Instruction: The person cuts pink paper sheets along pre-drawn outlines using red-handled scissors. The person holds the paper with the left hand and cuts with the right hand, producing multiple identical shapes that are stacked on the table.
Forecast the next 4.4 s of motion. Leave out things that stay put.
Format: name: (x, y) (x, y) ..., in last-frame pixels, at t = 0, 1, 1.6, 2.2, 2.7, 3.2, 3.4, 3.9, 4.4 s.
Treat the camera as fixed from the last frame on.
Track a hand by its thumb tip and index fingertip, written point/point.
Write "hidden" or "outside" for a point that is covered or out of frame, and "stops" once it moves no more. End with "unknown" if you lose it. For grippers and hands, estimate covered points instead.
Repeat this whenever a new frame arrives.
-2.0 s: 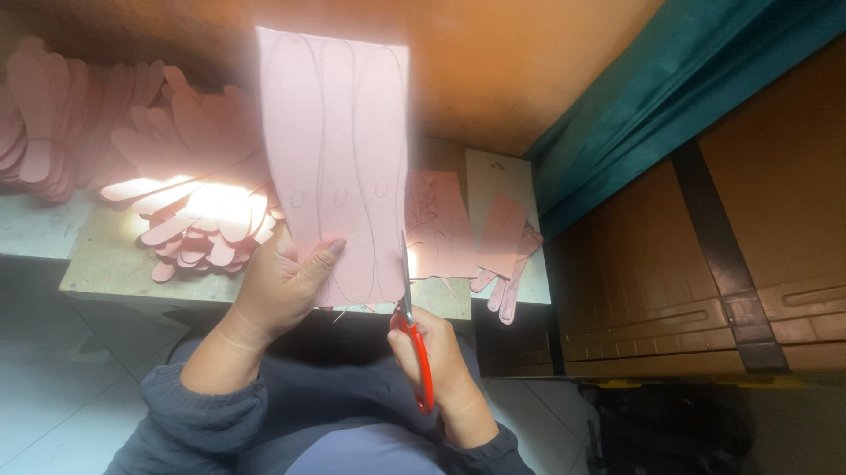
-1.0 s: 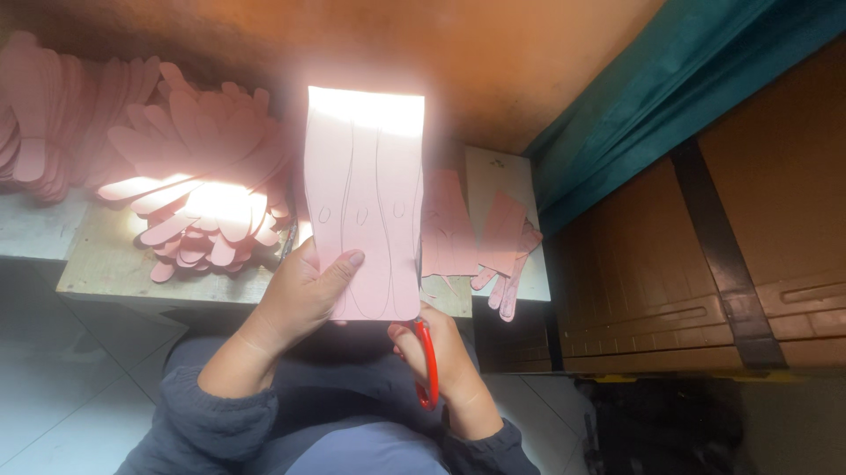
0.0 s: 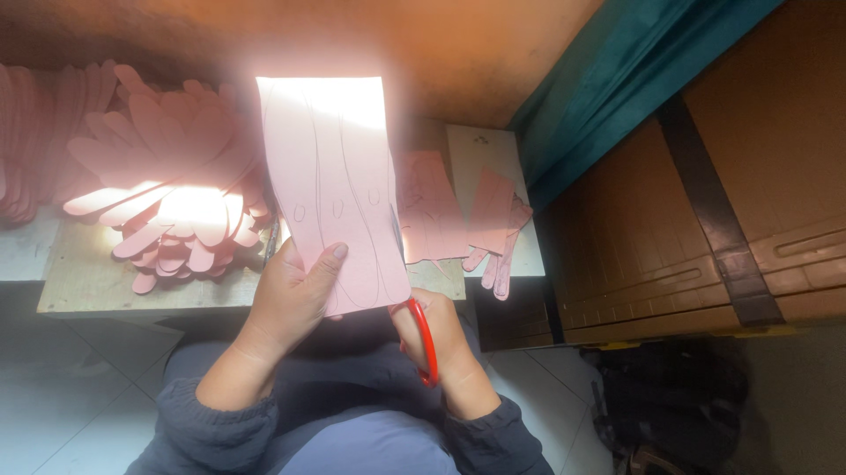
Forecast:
pink paper sheet with drawn outlines: (336, 201) (315, 240) (323, 235) (341, 249) (333, 246) (337, 248) (349, 250) (344, 249) (366, 261)
red-handled scissors: (410, 298) (408, 315) (415, 314) (416, 316) (417, 308) (419, 305) (425, 306) stops
left hand: (339, 249)/(345, 234) (292, 231)/(306, 204) (317, 238)/(321, 216) (330, 245)/(334, 221) (327, 244)/(329, 220) (331, 241)/(332, 213) (342, 249)/(345, 225) (336, 245)/(334, 218) (357, 260)/(359, 235)
right hand: (391, 301)/(394, 322) (391, 323)/(396, 342) (393, 321)/(386, 331) (382, 324)/(374, 315) (387, 317)/(373, 311) (388, 308)/(375, 321) (391, 306)/(377, 296) (399, 307)/(389, 324) (396, 311)/(387, 294)

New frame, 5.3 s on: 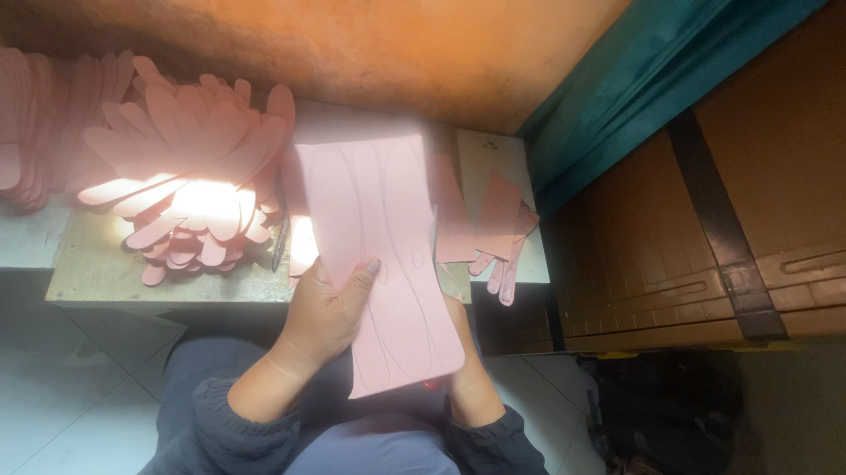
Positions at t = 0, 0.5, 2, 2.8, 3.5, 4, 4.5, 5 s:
pink paper sheet with drawn outlines: (378, 264) (388, 268) (379, 266) (371, 268) (368, 273) (373, 282) (357, 282) (354, 293)
red-handled scissors: (436, 301) (442, 281) (433, 265) (426, 251) (428, 248) (435, 247) stops
left hand: (376, 265)/(380, 243) (383, 270)/(384, 244) (375, 264)/(378, 242) (362, 269)/(369, 248) (360, 274)/(370, 257) (364, 280)/(376, 261) (353, 283)/(367, 263) (350, 289)/(365, 274)
right hand: (407, 300)/(397, 284) (412, 301)/(403, 287) (407, 277)/(395, 274) (406, 259)/(394, 259) (412, 248)/(399, 250) (420, 248)/(415, 252) (420, 260)/(416, 271) (420, 265)/(417, 276)

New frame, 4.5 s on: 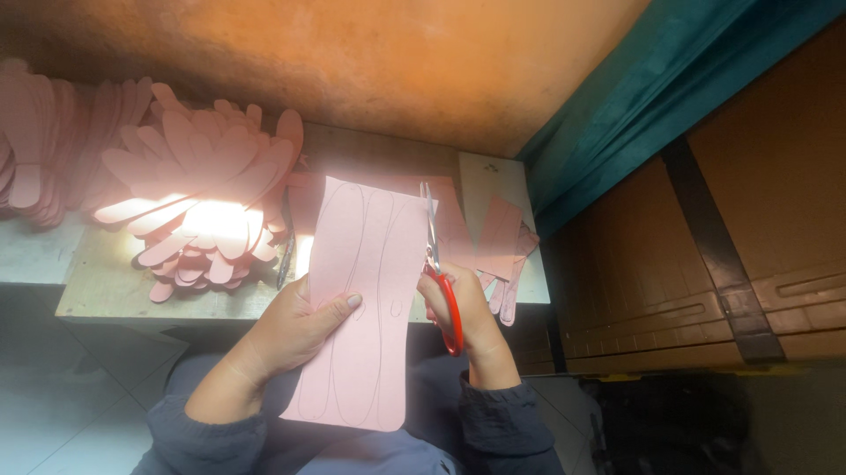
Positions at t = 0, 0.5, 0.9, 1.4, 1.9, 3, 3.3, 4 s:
pink paper sheet with drawn outlines: (360, 301) (356, 312) (345, 315) (323, 248) (285, 204) (278, 247) (274, 227) (277, 195)
red-handled scissors: (435, 268) (436, 273) (436, 275) (434, 259) (415, 266) (422, 276) (430, 287) (420, 288)
left hand: (355, 302)/(370, 282) (353, 308)/(367, 293) (343, 309)/(356, 290) (322, 264)/(339, 249) (380, 221)/(387, 201) (388, 238)/(404, 239) (384, 240)/(399, 224) (375, 241)/(382, 222)
right hand: (421, 280)/(418, 290) (422, 285)/(418, 296) (420, 286)/(423, 303) (417, 266)/(416, 297) (394, 274)/(396, 290) (405, 286)/(396, 289) (410, 293)/(408, 303) (401, 298)/(404, 306)

